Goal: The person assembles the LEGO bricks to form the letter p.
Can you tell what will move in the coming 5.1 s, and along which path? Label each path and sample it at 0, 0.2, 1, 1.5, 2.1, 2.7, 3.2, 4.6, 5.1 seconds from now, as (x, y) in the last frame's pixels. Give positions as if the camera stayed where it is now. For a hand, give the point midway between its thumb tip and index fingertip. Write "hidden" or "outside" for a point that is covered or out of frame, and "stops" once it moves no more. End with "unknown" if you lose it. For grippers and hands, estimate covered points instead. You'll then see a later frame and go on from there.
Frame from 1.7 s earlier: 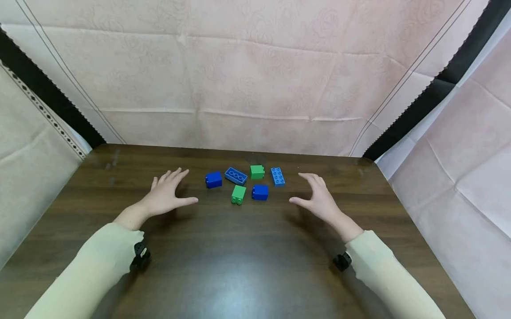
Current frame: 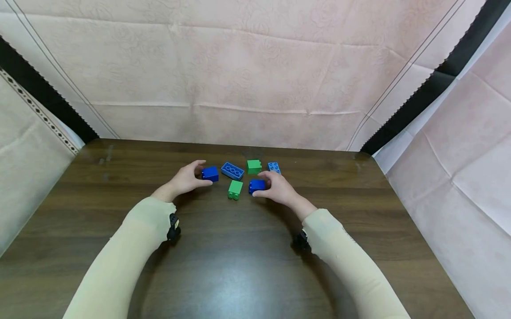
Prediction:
dark blue square brick: (210, 174) (210, 175) (210, 179) (208, 184) (208, 191) (210, 196) (218, 202) (236, 209) (236, 212)
dark blue square brick: (257, 186) (257, 186) (258, 187) (261, 189) (265, 186) (267, 187) (265, 186) (247, 190) (240, 198)
left hand: (206, 171) (209, 175) (209, 179) (210, 184) (211, 192) (211, 198) (221, 204) (234, 210) (234, 210)
right hand: (254, 184) (254, 185) (254, 187) (257, 189) (265, 187) (265, 188) (264, 187) (245, 190) (238, 198)

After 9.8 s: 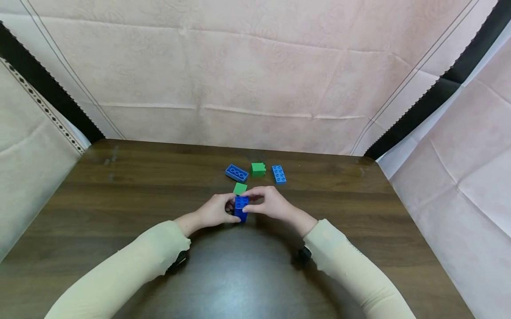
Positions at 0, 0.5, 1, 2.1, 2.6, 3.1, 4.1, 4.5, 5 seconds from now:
light blue long brick: (279, 175) (279, 175) (279, 175) (279, 175) (278, 173) (281, 173) (286, 166) (279, 168) (266, 177)
right hand: (239, 202) (239, 203) (245, 195) (277, 170) (276, 173) (281, 173) (283, 167) (275, 169) (261, 179)

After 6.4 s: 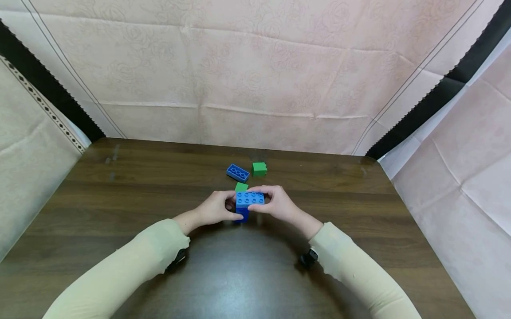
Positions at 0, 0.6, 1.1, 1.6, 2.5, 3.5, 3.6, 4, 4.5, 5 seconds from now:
right hand: (246, 199) (244, 199) (244, 200) (244, 201) (238, 199) (240, 201) (240, 201) (240, 201) (245, 193) (256, 178)

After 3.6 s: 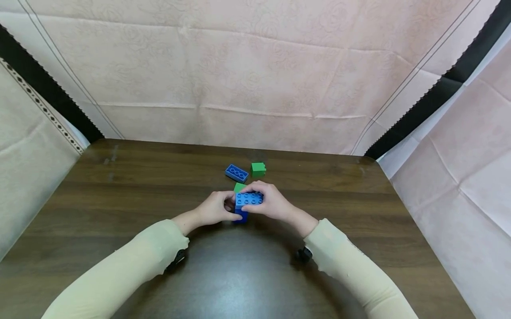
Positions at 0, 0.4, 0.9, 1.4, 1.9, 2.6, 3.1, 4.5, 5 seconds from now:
green square brick: (239, 187) (239, 187) (239, 187) (239, 187) (239, 187) (245, 186) (252, 187) (260, 185) (260, 183)
right hand: (239, 201) (239, 201) (244, 193) (255, 178) (243, 186) (243, 185) (248, 186) (258, 186) (260, 184)

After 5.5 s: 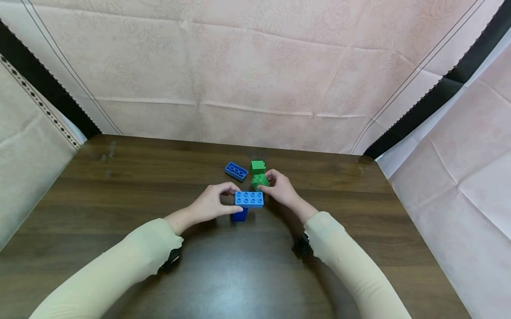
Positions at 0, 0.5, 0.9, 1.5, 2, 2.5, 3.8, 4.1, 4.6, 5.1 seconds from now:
green square brick: (259, 182) (262, 178) (263, 174) (263, 173) (258, 176) (248, 184) (246, 191) stops
right hand: (259, 182) (262, 178) (263, 174) (263, 172) (256, 174) (247, 184) (242, 194) (241, 194) (242, 194) (239, 189)

